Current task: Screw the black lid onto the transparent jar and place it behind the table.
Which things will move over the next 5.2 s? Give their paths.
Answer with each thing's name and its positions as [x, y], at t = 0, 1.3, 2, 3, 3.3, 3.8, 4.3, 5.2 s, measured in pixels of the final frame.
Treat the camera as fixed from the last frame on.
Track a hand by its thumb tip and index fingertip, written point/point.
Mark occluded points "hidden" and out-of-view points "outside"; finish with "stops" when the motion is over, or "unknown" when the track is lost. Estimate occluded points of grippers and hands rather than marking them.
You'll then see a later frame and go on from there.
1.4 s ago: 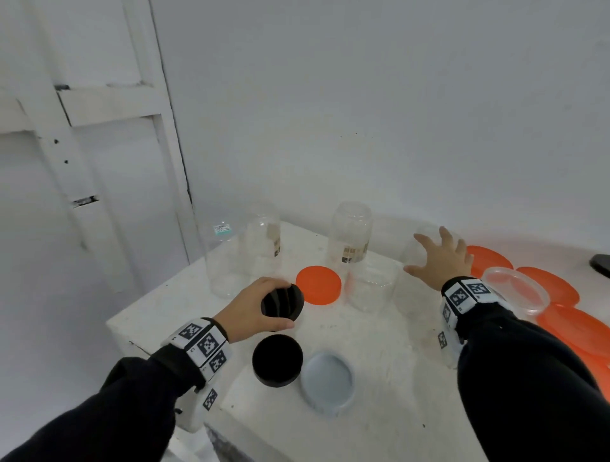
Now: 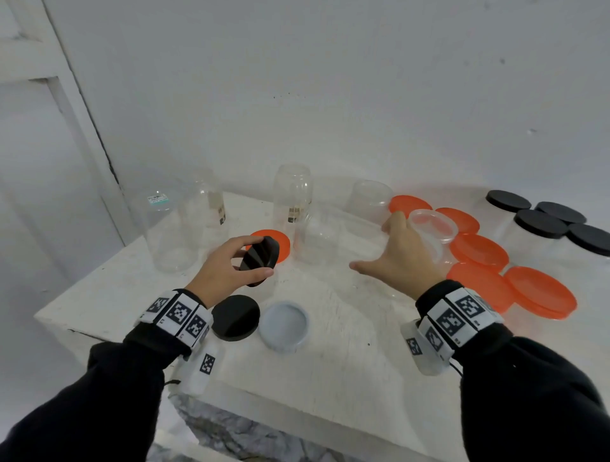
black lid: [259, 260] [271, 269] [358, 251] [374, 271] [371, 271] [364, 271] stops
transparent jar with teal sticker: [351, 243] [347, 290] [359, 303] [355, 309] stops
left hand: [271, 271]/[264, 238] [285, 279]/[276, 244] [367, 267]/[365, 233] [386, 299]/[386, 248] [374, 308]/[349, 239] [379, 310]/[362, 258] stops
right hand: [351, 263]/[381, 229] [335, 326]/[361, 293] [349, 325]/[372, 289] [360, 331]/[377, 272] [369, 267]/[383, 226] [354, 294]/[341, 244] [369, 299]/[334, 258] [354, 297]/[337, 250]

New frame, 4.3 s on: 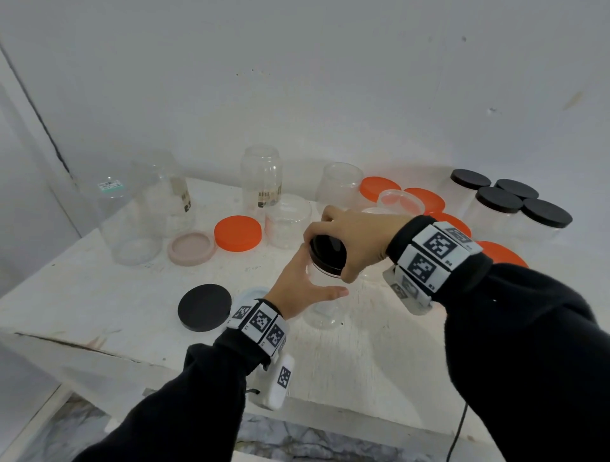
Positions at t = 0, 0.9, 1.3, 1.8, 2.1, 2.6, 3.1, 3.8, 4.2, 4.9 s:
left hand: [345, 289]/[330, 240] [347, 288]/[329, 238] [346, 289]/[329, 242] [351, 290]/[330, 241] [349, 290]/[332, 245] [350, 292]/[334, 244] [350, 295]/[336, 245] [351, 294]/[334, 245] [352, 297]/[335, 250] [355, 301]/[338, 249]
right hand: [339, 279]/[304, 240] [324, 278]/[306, 232] [309, 261]/[322, 230] [326, 278]/[304, 235] [322, 274]/[306, 232] [309, 266]/[322, 236] [331, 281]/[307, 239] [336, 284]/[309, 242] [305, 259]/[349, 246] [313, 271]/[337, 241]

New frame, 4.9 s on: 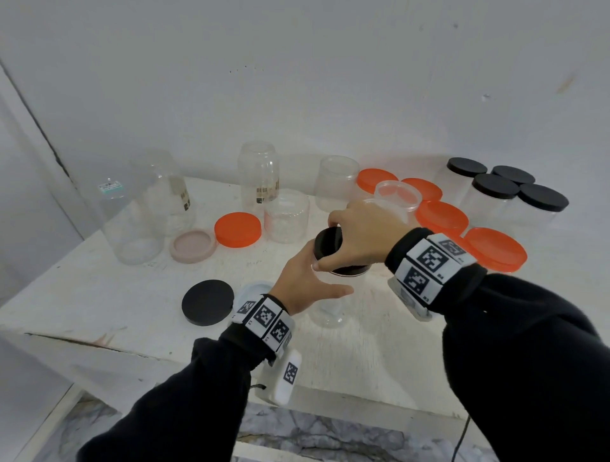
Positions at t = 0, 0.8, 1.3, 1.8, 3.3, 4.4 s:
right hand: [312, 262]/[334, 232] [315, 269]/[313, 233] [330, 278]/[309, 233] [309, 264]/[334, 229] [316, 270]/[332, 241] [313, 264]/[333, 235]

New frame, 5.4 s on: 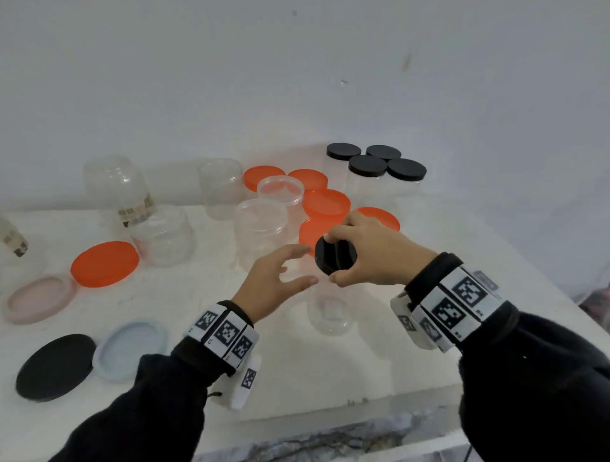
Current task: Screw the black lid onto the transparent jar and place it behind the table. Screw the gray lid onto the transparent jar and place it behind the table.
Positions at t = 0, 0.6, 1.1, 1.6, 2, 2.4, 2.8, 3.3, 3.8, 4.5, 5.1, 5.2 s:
black lid: [335, 255] [433, 210] [423, 192] [433, 185] [417, 189] stops
transparent jar with teal sticker: [332, 298] [419, 246] [412, 227] [412, 226] [415, 220] stops
gray lid: [130, 349] [130, 349] [130, 349] [130, 349] [130, 349] [146, 344] [142, 334] outside outside outside outside outside
transparent jar with brown label: [13, 243] [13, 243] [13, 243] [13, 243] [13, 243] [13, 243] [13, 243] [13, 243] [13, 243] [34, 233] [105, 229] [122, 231]
left hand: [317, 276]/[315, 247] [351, 248]/[339, 220] [359, 250]/[339, 223] [346, 247]/[333, 233] [200, 296]/[191, 282] [163, 372]/[143, 318] [156, 354]/[134, 302] outside outside outside outside outside
right hand: [326, 278]/[322, 241] [422, 233]/[419, 195] [417, 222]/[415, 192] [406, 218]/[403, 193] [290, 233]/[281, 203] [252, 245]/[243, 212] [246, 237]/[236, 207] [73, 250]/[58, 222] outside [17, 255]/outside [87, 256]/[95, 190] [103, 258]/[122, 193]

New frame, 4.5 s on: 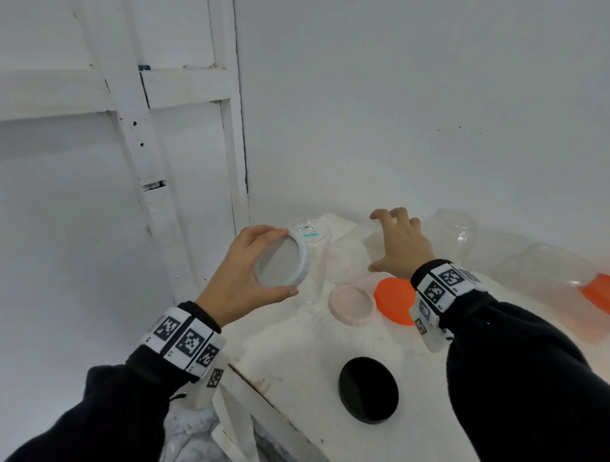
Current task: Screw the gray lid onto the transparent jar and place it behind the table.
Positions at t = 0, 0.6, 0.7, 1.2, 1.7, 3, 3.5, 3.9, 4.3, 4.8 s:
gray lid: [282, 260] [354, 273] [371, 276] [452, 301] [505, 307] outside outside outside outside outside
transparent jar with brown label: [364, 248] [426, 275] [440, 285] [516, 336] [527, 362] [562, 423] [589, 432] [581, 428] [572, 431] [575, 433]
left hand: [297, 289]/[287, 230] [368, 309]/[367, 242] [386, 314]/[386, 246] [470, 346]/[470, 270] [539, 353]/[520, 271] outside outside/[600, 322] outside/[608, 351] outside/[606, 356] outside
right hand: [370, 270]/[372, 219] [434, 308]/[466, 249] [450, 319]/[489, 263] [524, 381]/[590, 343] [553, 427]/[584, 382] outside outside outside outside/[579, 346] outside/[582, 343]

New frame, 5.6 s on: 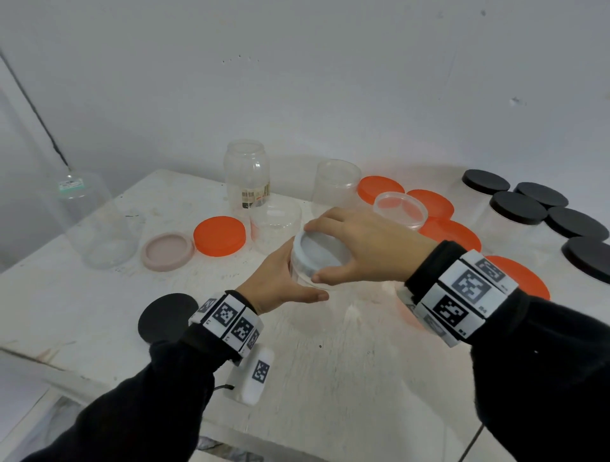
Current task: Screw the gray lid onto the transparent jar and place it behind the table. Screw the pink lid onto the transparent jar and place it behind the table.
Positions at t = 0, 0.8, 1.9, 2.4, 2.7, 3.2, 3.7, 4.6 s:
gray lid: [321, 253] [253, 186] [175, 146] [176, 131] stops
transparent jar with brown label: [313, 286] [233, 226] [179, 174] [186, 169] stops
rounded transparent jar with label: [248, 177] [248, 177] [248, 177] [248, 177] [248, 177] [248, 177] [241, 182] [248, 151]
left hand: [329, 295]/[325, 240] [144, 210]/[134, 193] [94, 175]/[98, 175] [93, 175]/[97, 174] [93, 174]/[97, 175] [92, 174]/[98, 175] [91, 175]/[98, 176] [182, 269]/[189, 234]
right hand: [309, 275]/[301, 226] [237, 210]/[238, 160] [165, 160]/[171, 128] [173, 156]/[176, 131] [172, 157]/[177, 135] [202, 143]/[213, 115] [228, 187]/[231, 146] [248, 171]/[261, 108]

